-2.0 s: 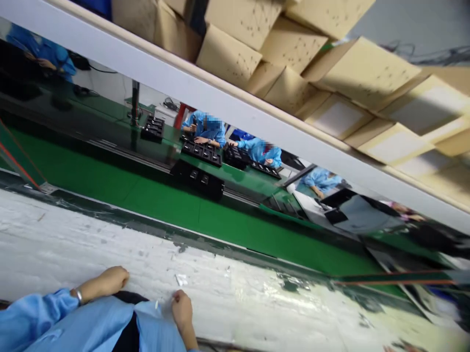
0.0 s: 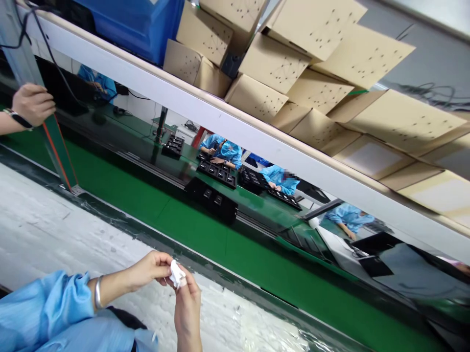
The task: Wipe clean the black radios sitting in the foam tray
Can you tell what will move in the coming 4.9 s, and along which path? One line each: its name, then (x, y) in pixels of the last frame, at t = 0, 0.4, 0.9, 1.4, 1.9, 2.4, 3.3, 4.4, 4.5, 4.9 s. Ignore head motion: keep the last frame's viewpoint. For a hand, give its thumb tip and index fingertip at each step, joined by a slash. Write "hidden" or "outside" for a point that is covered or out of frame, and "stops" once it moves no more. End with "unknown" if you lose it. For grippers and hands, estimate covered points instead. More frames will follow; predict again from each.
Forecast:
white wiping cloth: (177, 274) (176, 274) (176, 279) (183, 273) (169, 275) (170, 274) (177, 283) (192, 279) stops
left hand: (177, 271)/(176, 271) (176, 258)/(178, 268) (177, 272)/(172, 272) (170, 255)/(172, 259) (167, 247)/(177, 266) (167, 255)/(175, 264) (176, 273)/(177, 276) (166, 225)/(163, 222) (166, 228)/(163, 225) (185, 259)/(192, 251)
right hand: (182, 278)/(179, 267) (186, 275)/(184, 275) (196, 277)/(193, 279) (195, 272)/(191, 273) (196, 274)/(193, 269) (185, 273)/(183, 273) (186, 278)/(184, 278) (204, 276)/(200, 274) (205, 274)/(202, 273) (202, 271)/(198, 270)

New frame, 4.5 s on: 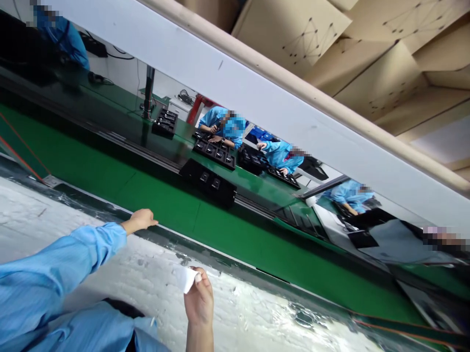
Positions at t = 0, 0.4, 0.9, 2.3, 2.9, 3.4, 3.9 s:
white wiping cloth: (187, 279) (185, 277) (173, 285) (185, 279) (171, 285) (162, 288) (161, 292)
left hand: (158, 219)/(155, 216) (178, 258)/(185, 247) (181, 275)/(175, 271) (160, 264)/(151, 268) (156, 254)/(151, 259) (160, 266)/(162, 264) (148, 264)/(149, 262)
right hand: (199, 276)/(196, 272) (196, 273)/(192, 269) (187, 277)/(184, 276) (198, 277)/(193, 276) (176, 280)/(171, 280) (169, 282)/(163, 278) (168, 284)/(163, 286)

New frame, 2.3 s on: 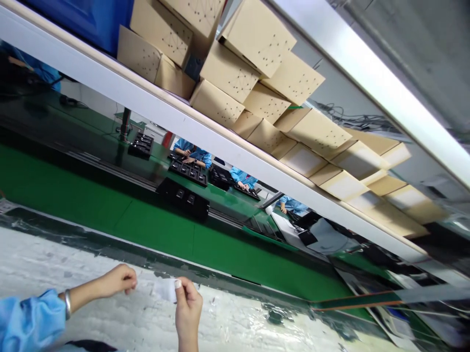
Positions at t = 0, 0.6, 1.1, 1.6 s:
white wiping cloth: (167, 289) (152, 302) (141, 309) (141, 313)
left hand: (140, 283)/(129, 290) (134, 275)/(129, 282) (139, 287)/(141, 286) (125, 288)/(126, 286)
right hand: (179, 284)/(173, 286) (157, 295)/(152, 297) (149, 301)/(143, 298) (148, 302)/(142, 307)

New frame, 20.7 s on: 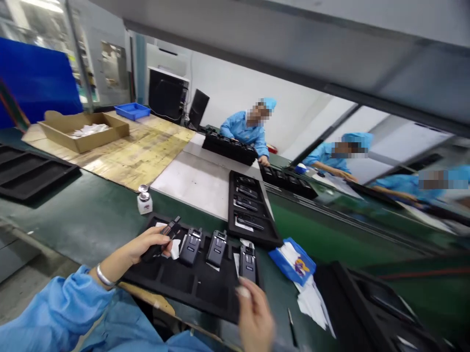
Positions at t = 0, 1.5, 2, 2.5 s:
white wiping cloth: (242, 291) (200, 312) (214, 325) (229, 340)
black radio: (162, 241) (163, 230) (166, 227) (197, 229)
left hand: (171, 240)/(175, 239) (200, 324)/(208, 288) (168, 238)/(164, 223) (189, 238)/(187, 215)
right hand: (246, 294)/(244, 285) (205, 321)/(200, 321) unknown

